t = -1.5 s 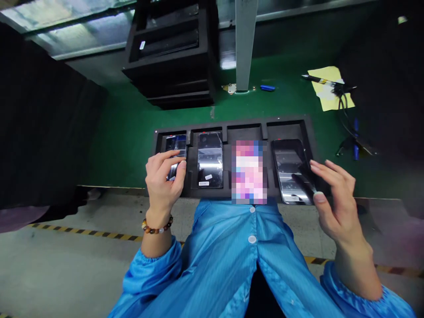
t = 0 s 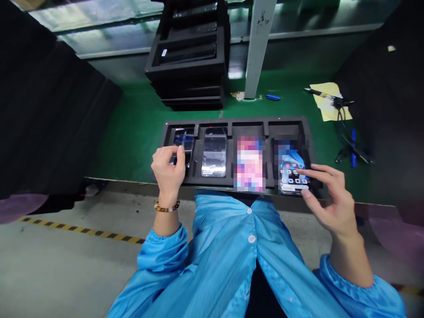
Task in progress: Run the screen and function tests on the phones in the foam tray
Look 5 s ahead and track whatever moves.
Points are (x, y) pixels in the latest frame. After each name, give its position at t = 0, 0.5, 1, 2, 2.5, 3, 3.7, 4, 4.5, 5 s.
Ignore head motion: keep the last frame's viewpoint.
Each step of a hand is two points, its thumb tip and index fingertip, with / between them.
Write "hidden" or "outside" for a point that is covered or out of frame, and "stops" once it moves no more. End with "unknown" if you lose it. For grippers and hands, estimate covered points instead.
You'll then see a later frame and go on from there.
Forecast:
left hand: (181, 148)/(183, 156) (179, 148)/(181, 155) (178, 147)/(180, 156) (235, 223)/(240, 213) (234, 220)/(241, 213) (236, 220)/(239, 213) (245, 226)/(239, 228) (242, 203)/(243, 206) (233, 176)/(242, 172) (234, 174)/(243, 168)
right hand: (301, 190)/(301, 173) (309, 179)/(308, 162) (296, 180)/(297, 161) (299, 180)/(286, 162) (317, 167)/(300, 151) (317, 163)/(300, 151) (318, 164)/(301, 152) (317, 164)/(300, 154) (311, 154)/(295, 143) (318, 155)/(302, 140)

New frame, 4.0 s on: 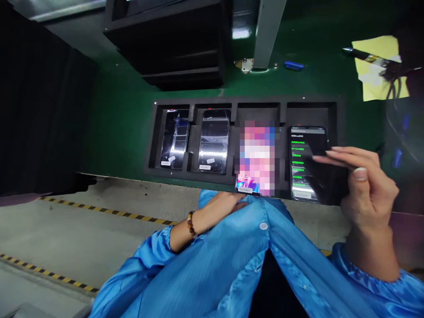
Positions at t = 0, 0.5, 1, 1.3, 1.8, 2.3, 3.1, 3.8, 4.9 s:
left hand: (247, 202)/(248, 203) (237, 182)/(248, 179) (237, 178)/(249, 170) (240, 170)/(250, 147) (231, 164)/(245, 158) (230, 163)/(246, 158) (233, 163)/(248, 151) stops
right hand: (356, 172)/(330, 153) (347, 155)/(322, 135) (360, 158)/(334, 133) (360, 158)/(335, 133) (367, 160)/(335, 138) (369, 162)/(336, 141) (361, 163)/(323, 144) (357, 165)/(324, 142) (352, 162)/(320, 141)

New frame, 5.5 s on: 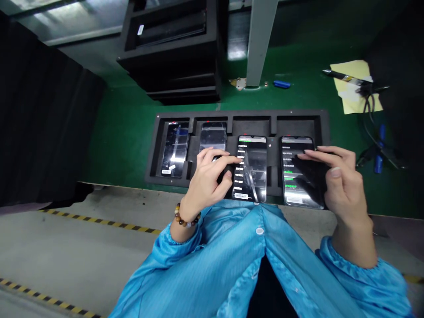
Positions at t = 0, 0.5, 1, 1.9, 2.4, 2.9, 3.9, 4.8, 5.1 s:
short black adapter cable: hidden hidden hidden hidden hidden hidden hidden (269, 222) (254, 208)
left hand: (228, 172)/(241, 163) (228, 172)/(241, 162) (227, 171)/(240, 162) (228, 172)/(241, 163) (228, 173)/(239, 164) (229, 182)/(241, 174) (229, 199)/(244, 192) (254, 148)/(255, 134) (254, 148)/(255, 134)
right hand: (332, 170)/(308, 150) (331, 170)/(307, 150) (331, 169)/(308, 149) (347, 183)/(308, 171) (352, 184)/(317, 157) (372, 145)/(371, 131) unknown

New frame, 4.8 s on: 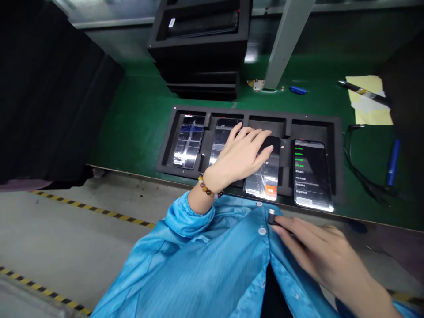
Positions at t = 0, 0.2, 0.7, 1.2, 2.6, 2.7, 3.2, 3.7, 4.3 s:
short black adapter cable: (277, 219) (261, 205) (261, 205) (268, 207) (275, 203) stops
blue pen: (394, 163) (394, 163) (394, 163) (394, 163) (394, 163) (394, 163) (394, 163) (361, 188) (315, 223)
left hand: (270, 146)/(271, 133) (270, 145)/(271, 133) (269, 147)/(269, 134) (269, 148)/(270, 134) (213, 141)/(217, 145) (214, 142)/(217, 146) (214, 142)/(217, 148) (245, 204)/(237, 188) (252, 198)/(240, 192)
right hand: (282, 233)/(278, 221) (265, 215)/(261, 210) (265, 215)/(261, 208) (281, 211)/(277, 203) outside unknown

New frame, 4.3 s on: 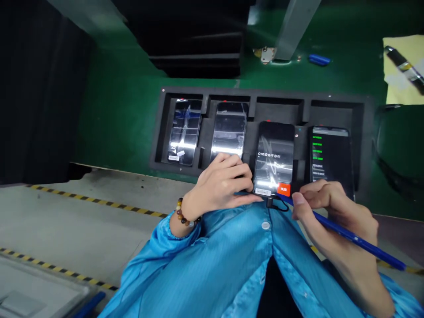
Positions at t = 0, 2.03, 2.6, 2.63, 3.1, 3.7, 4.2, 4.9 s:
blue pen: (341, 231) hidden outside stops
bundle of black cables: (386, 166) (386, 166) (386, 166) (386, 166) (386, 166) (413, 127) outside outside
left hand: (261, 198)/(247, 191) (160, 143)/(161, 132) (272, 205)/(285, 192) (272, 205)/(286, 192) (278, 182)/(289, 163) (289, 187)/(303, 163) (275, 159)/(283, 145) (273, 155)/(280, 145)
right hand: (293, 201)/(308, 218) (402, 153)/(391, 120) outside outside (384, 172)/(405, 150) (399, 153)/outside (378, 182)/(391, 157) (377, 183)/(370, 154)

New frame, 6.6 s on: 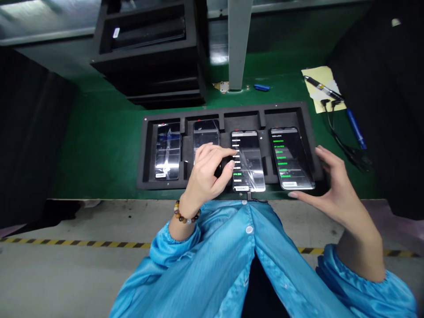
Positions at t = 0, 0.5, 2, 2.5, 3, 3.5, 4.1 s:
right hand: (292, 195)/(319, 148) (293, 194)/(316, 144) (311, 155)/(302, 137) (319, 156)/(304, 139) (314, 153)/(302, 136) stops

